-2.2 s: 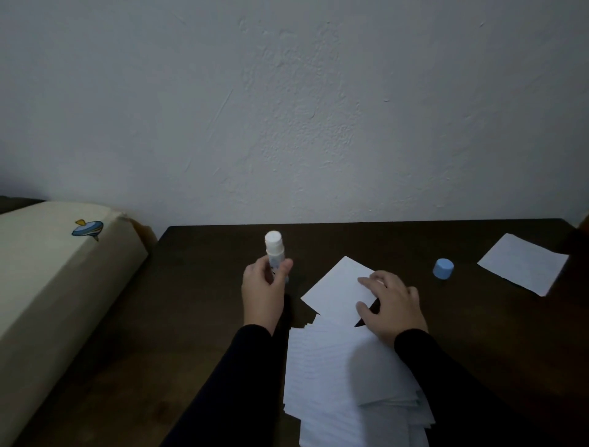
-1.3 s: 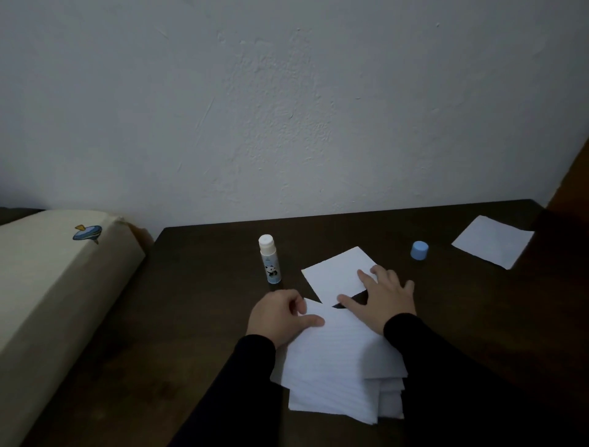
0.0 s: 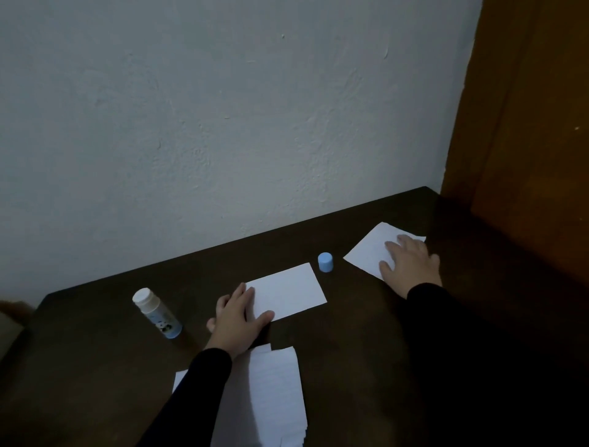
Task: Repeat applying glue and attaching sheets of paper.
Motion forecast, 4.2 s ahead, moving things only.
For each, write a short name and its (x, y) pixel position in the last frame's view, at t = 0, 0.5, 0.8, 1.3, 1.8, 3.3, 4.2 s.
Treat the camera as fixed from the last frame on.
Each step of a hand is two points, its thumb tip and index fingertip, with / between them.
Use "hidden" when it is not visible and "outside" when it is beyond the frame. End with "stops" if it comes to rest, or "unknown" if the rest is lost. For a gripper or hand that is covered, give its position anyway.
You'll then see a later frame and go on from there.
creased white paper sheet: (383, 252) (370, 268) (369, 269) (292, 258) (273, 282) (279, 296) (280, 297)
left hand: (270, 307)/(252, 283) (267, 309)/(249, 282) (267, 309)/(251, 284) (269, 300)/(261, 288) (256, 306)/(254, 301) (257, 296)/(255, 281) (263, 310)/(249, 286)
right hand: (380, 258)/(387, 238) (369, 266)/(382, 246) (376, 266)/(387, 247) (296, 254)/(307, 231) (293, 265)/(308, 232) (286, 291)/(272, 273) (288, 309)/(305, 276)

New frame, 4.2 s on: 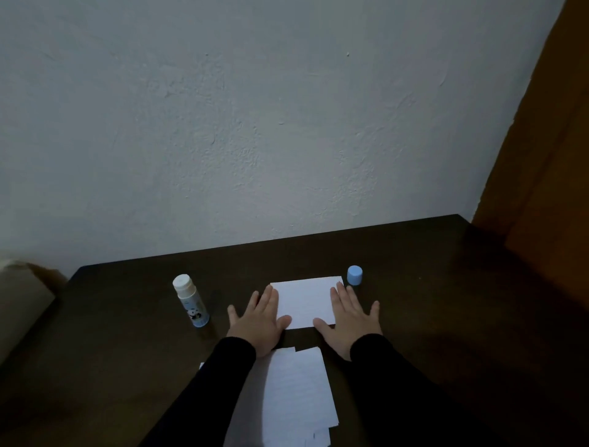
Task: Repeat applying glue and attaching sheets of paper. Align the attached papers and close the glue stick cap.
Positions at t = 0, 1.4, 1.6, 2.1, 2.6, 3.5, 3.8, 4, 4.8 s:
creased white paper sheet: (306, 302) (302, 310) (296, 291) (275, 377) (274, 403) hidden hidden hidden hidden
stack of white paper sheets: (276, 403) (276, 403) (276, 403) (276, 403) (270, 421) (273, 422) (282, 354) (284, 339) (287, 347)
left hand: (289, 312)/(276, 287) (296, 311)/(282, 273) (274, 279)/(272, 275) (267, 394)/(255, 341) (275, 416)/(244, 366) (266, 438)/(253, 408) (281, 388)/(262, 354) (269, 365)/(248, 332) (262, 358)/(256, 336)
right hand: (314, 315)/(333, 285) (311, 305)/(313, 269) (307, 288)/(306, 251) (294, 369)/(309, 323) outside/(295, 361) outside/(312, 351) (302, 348)/(309, 333) (312, 327)/(325, 306) (298, 343)/(307, 320)

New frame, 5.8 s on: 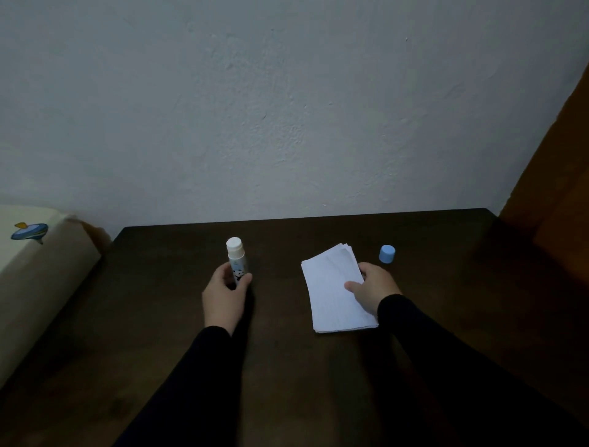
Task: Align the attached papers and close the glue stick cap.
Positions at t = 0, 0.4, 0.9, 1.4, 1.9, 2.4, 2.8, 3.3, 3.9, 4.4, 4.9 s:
glue stick with panda label: (238, 262) (252, 264) (309, 306) (323, 348) (338, 334) (342, 332) stops
left hand: (249, 274)/(230, 260) (261, 278)/(244, 265) (315, 322)/(308, 307) (323, 382)/(314, 364) (331, 366)/(321, 355) (330, 363)/(318, 353) (333, 366)/(316, 349) (330, 365)/(314, 346) (326, 358)/(320, 348) (327, 355)/(320, 350) (331, 356)/(320, 350)
right hand: (346, 280)/(348, 271) (355, 284)/(361, 276) (332, 305)/(327, 299) (330, 339)/(327, 330) (344, 329)/(338, 320) (347, 325)/(344, 319) stops

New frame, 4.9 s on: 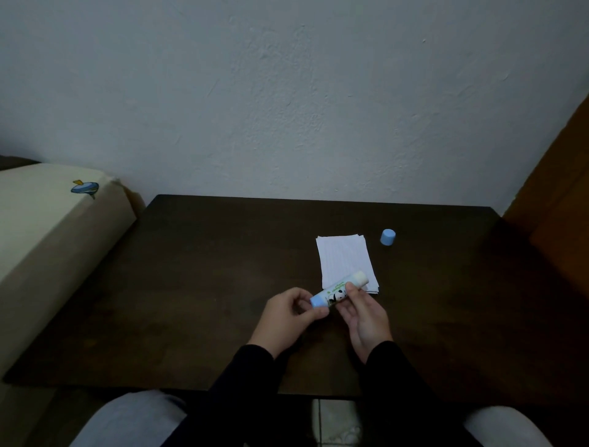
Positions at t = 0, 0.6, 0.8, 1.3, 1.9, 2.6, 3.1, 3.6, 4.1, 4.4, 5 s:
glue stick with panda label: (340, 290) (339, 290) (338, 293) (341, 291) (342, 291) (347, 290) (346, 288) (328, 257) (317, 258) (322, 260) (329, 291)
blue glue stick cap: (387, 237) (387, 237) (387, 237) (387, 237) (387, 237) (387, 237) (387, 237) (387, 237) (381, 246) (374, 243) (355, 282)
left hand: (327, 307)/(318, 302) (323, 302)/(317, 302) (314, 291)/(315, 319) (322, 295)/(322, 309) (321, 290)/(320, 316) (326, 283)/(321, 303) (332, 281)/(332, 297) (320, 247)/(326, 272) (307, 246)/(312, 258) (312, 248)/(322, 268) (321, 277)/(310, 309)
right hand: (345, 286)/(343, 282) (344, 286)/(344, 283) (344, 285)/(342, 282) (347, 284)/(345, 283) (347, 285)/(346, 282) (352, 283)/(348, 280) (349, 282)/(345, 278) (371, 248)/(369, 246) (379, 245)/(377, 240) (369, 241)/(372, 229) (358, 276)/(355, 266)

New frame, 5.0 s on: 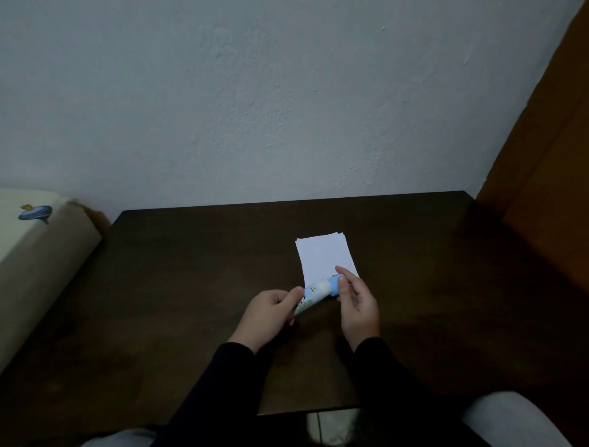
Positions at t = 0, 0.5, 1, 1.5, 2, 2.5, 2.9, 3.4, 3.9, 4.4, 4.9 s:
glue stick with panda label: (311, 298) (309, 300) (303, 300) (301, 302) (301, 300) (299, 307) (298, 304) (300, 306) (304, 306) (304, 301) (277, 251)
blue glue stick cap: (337, 285) (329, 288) (327, 290) (325, 294) (324, 289) (324, 301) (322, 295) (324, 300) (325, 299) (324, 294) (275, 231)
left hand: (302, 284)/(293, 319) (300, 287)/(293, 320) (298, 291)/(294, 319) (299, 295)/(300, 310) (294, 288)/(287, 323) (300, 301)/(302, 305) (294, 290)/(281, 326) (302, 301)/(306, 305) (301, 293)/(295, 326) (308, 305)/(305, 295) (285, 256)/(275, 245)
right hand: (340, 278)/(336, 267) (334, 285)/(325, 275) (324, 285)/(320, 282) (321, 286)/(317, 290) (321, 284)/(316, 291) (326, 282)/(316, 297) (325, 286)/(316, 294) (324, 278)/(319, 295) (326, 284)/(317, 294) (325, 276)/(316, 292) (315, 268)/(319, 251)

